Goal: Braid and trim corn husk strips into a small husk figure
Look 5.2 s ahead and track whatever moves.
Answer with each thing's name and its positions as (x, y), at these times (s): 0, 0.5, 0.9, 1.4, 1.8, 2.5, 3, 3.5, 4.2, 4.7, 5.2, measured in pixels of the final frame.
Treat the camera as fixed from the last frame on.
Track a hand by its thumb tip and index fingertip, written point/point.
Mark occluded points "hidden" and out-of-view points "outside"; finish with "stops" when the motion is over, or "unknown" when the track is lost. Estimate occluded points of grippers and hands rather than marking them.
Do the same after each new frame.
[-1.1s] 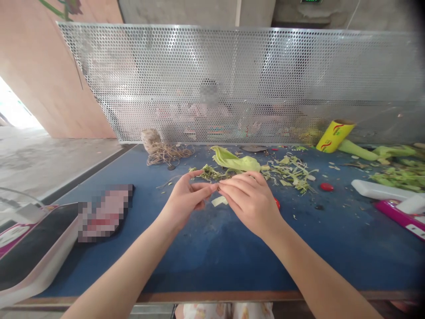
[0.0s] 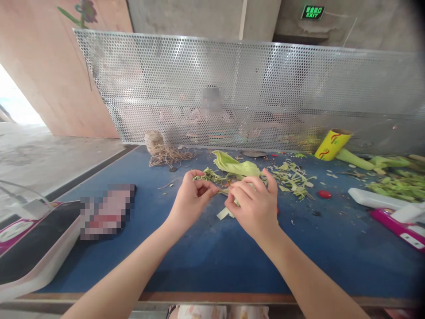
tied bundle of corn husk strips: (224, 199) (224, 199) (227, 206) (231, 212) (236, 213) (233, 210) (239, 204) (237, 209) (224, 189) (214, 192) (208, 191)
red and yellow handled scissors: (277, 211) (277, 211) (277, 211) (277, 211) (277, 211) (277, 211) (277, 211) (277, 211) (251, 207) (249, 197) (243, 189)
left hand: (219, 188)/(205, 177) (216, 190)/(214, 180) (219, 198)/(226, 186) (219, 199)/(228, 199) (218, 203)/(232, 192) (218, 205)/(227, 204) (220, 199)/(229, 195) (212, 190)/(213, 190) (207, 188)/(212, 186) (200, 183)/(205, 184) (198, 180)/(202, 181)
right hand: (236, 192)/(233, 199) (224, 197)/(226, 198) (228, 200)/(228, 205) (228, 201)/(224, 210) (230, 198)/(227, 205) (231, 195)/(226, 200) (237, 185)/(228, 183) (231, 201)/(224, 194) (255, 211)/(253, 203) (260, 208)/(257, 196) (244, 197)/(249, 185)

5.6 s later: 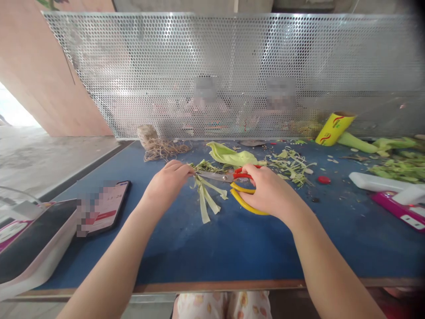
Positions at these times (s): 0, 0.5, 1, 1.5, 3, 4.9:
red and yellow handled scissors: (237, 182) (236, 184) (234, 186) (234, 185) (233, 185) (234, 199)
left hand: (192, 173)/(193, 174) (194, 175)/(197, 178) (195, 175)/(197, 174) (194, 175)/(197, 170) (196, 170)/(195, 161) (301, 147)/(297, 144)
right hand: (239, 191)/(242, 179) (237, 193)/(239, 181) (234, 193)/(235, 182) (235, 194)/(236, 181) (233, 195)/(235, 182) (230, 193)/(233, 186)

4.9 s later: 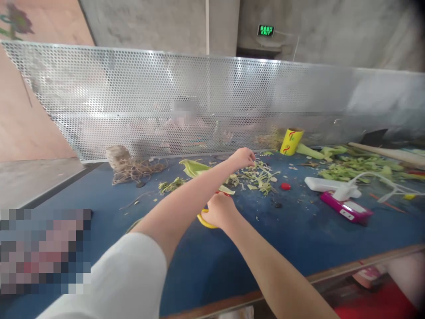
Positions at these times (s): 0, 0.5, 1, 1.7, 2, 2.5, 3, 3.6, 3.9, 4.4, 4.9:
tied bundle of corn husk strips: hidden (160, 225) (154, 226) (160, 202) (169, 204) (175, 203) (164, 196) (151, 190) (160, 194) (177, 206) (176, 205)
red and yellow handled scissors: (205, 217) (204, 207) (198, 227) stops
large pale green corn husk: (197, 168) (197, 168) (197, 168) (204, 168) (196, 176) (196, 176) (202, 172) (216, 169) stops
left hand: (259, 162)/(257, 159) (233, 161)/(236, 148) (136, 236)/(148, 225) (164, 211)/(163, 217) (180, 215)/(179, 218) (179, 209)/(184, 215) (169, 207)/(168, 213) (156, 197)/(154, 205) (163, 203)/(160, 209) (180, 224)/(174, 202) (171, 212)/(168, 218)
right hand: (201, 211)/(206, 203) (205, 210)/(210, 199) (210, 199)/(209, 196) (191, 197)/(188, 179) (175, 200)/(175, 203) (175, 206)/(176, 210) (215, 179)/(221, 173) (225, 178)/(230, 172) (194, 187)/(197, 187) (177, 200)/(175, 202) (186, 193)/(184, 196)

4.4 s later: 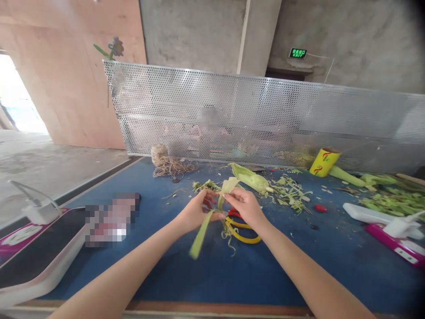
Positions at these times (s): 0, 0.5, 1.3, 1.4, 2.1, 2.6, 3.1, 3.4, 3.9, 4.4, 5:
left hand: (225, 218)/(217, 198) (218, 205)/(214, 210) (199, 194)/(188, 196) (183, 184)/(171, 195) (201, 186)/(199, 193) (219, 202)/(219, 213) (217, 195)/(216, 205) (217, 200)/(214, 210) (221, 203)/(223, 199) (211, 194)/(218, 196) (215, 198)/(217, 196)
right hand: (224, 196)/(220, 198) (234, 191)/(229, 194) (226, 202)/(219, 203) (227, 200)/(219, 200) (225, 202)/(220, 203) (223, 209)/(220, 196) (229, 194)/(229, 198) (228, 195)/(227, 198) (221, 211)/(225, 193) (222, 205)/(222, 199) (223, 205)/(224, 197)

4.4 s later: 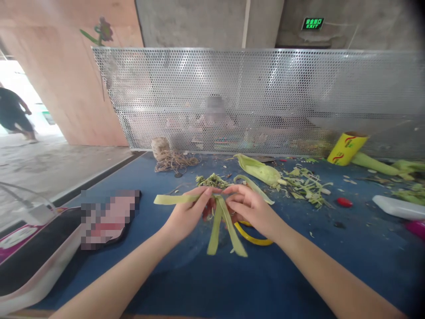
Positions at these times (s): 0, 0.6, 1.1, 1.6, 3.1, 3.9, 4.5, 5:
tied bundle of corn husk strips: (218, 201) (220, 199) (211, 192) (215, 189) (207, 189) (216, 204) (207, 200) (208, 196)
left hand: (213, 190)/(221, 191) (218, 195)/(220, 192) (208, 187)/(211, 185) (209, 184)/(210, 182) (203, 180)/(214, 180) (228, 218)/(228, 200) (216, 201)/(220, 212) (217, 197)/(229, 204)

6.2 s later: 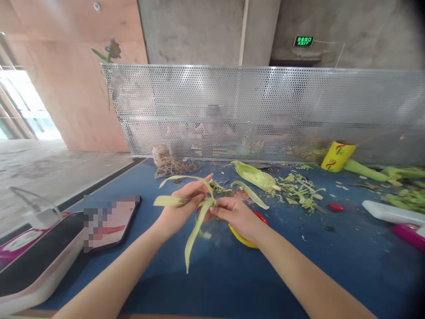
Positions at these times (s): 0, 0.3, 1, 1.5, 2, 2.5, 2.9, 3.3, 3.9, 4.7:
tied bundle of corn husk strips: (207, 203) (203, 205) (202, 205) (215, 196) (232, 196) (225, 200) (226, 199) (222, 203) (216, 202) (212, 205)
left hand: (205, 195)/(212, 186) (209, 207)/(217, 195) (208, 203)/(208, 200) (200, 184)/(206, 193) (205, 189)/(206, 182) (209, 197)/(213, 207) (202, 193)/(198, 198) (222, 213)/(222, 219) (212, 197)/(215, 202) (220, 205)/(224, 207)
right hand: (210, 210)/(203, 213) (204, 214)/(208, 224) (205, 209)/(203, 214) (217, 202)/(219, 199) (237, 185)/(230, 194) (226, 193)/(225, 195) (226, 195)/(227, 197) (217, 206)/(219, 203) (220, 199)/(219, 203) (216, 201)/(218, 202)

